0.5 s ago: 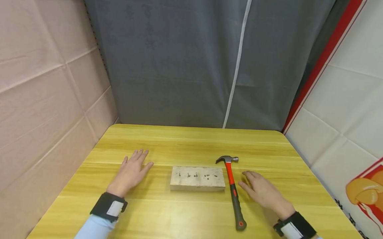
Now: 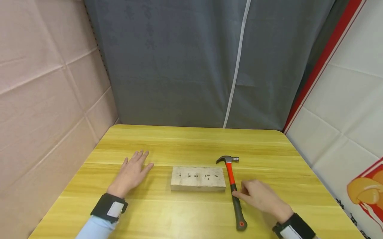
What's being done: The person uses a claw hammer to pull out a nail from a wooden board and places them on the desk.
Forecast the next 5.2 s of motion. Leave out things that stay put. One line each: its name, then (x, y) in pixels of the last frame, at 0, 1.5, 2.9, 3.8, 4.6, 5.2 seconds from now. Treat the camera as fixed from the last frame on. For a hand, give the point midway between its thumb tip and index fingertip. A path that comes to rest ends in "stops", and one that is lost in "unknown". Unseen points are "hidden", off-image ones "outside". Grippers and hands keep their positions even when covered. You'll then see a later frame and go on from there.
red and black claw hammer: (234, 189) (236, 182) (245, 171) (247, 169) (241, 163) (234, 164)
right hand: (240, 196) (241, 198) (254, 183) (254, 179) (250, 171) (242, 170)

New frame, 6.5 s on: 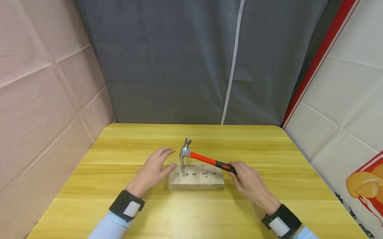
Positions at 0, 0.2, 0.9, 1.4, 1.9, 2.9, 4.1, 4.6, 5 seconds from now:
red and black claw hammer: (221, 165) (221, 166) (218, 167) (216, 167) (214, 169) (213, 164) (192, 132) (187, 131) (190, 132)
left hand: (177, 158) (181, 160) (188, 158) (188, 157) (187, 157) (187, 159) (185, 156) (186, 156) (192, 158)
right hand: (231, 172) (230, 172) (226, 173) (224, 174) (222, 175) (226, 172) (241, 159) (236, 162) (227, 166)

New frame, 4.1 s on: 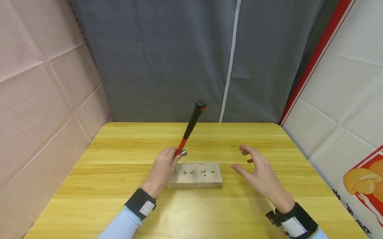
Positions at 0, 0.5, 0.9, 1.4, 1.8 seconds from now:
red and black claw hammer: (189, 131) (184, 129) (188, 131) (195, 132) (199, 131)
left hand: (182, 155) (183, 155) (189, 157) (196, 160) (200, 160)
right hand: (239, 158) (234, 161) (225, 165) (209, 164) (204, 163)

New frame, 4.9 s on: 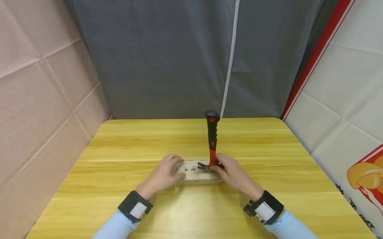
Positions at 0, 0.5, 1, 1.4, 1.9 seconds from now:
red and black claw hammer: (212, 143) (204, 146) (198, 144) (195, 146) (202, 144)

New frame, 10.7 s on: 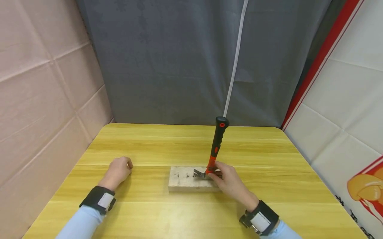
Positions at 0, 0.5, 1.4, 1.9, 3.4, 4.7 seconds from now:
red and black claw hammer: (215, 150) (215, 150) (213, 149) (209, 149) (194, 150) (190, 150)
left hand: (130, 170) (135, 169) (163, 169) (174, 169) (180, 179) (181, 179)
right hand: (209, 173) (209, 173) (209, 172) (207, 172) (201, 174) (197, 174)

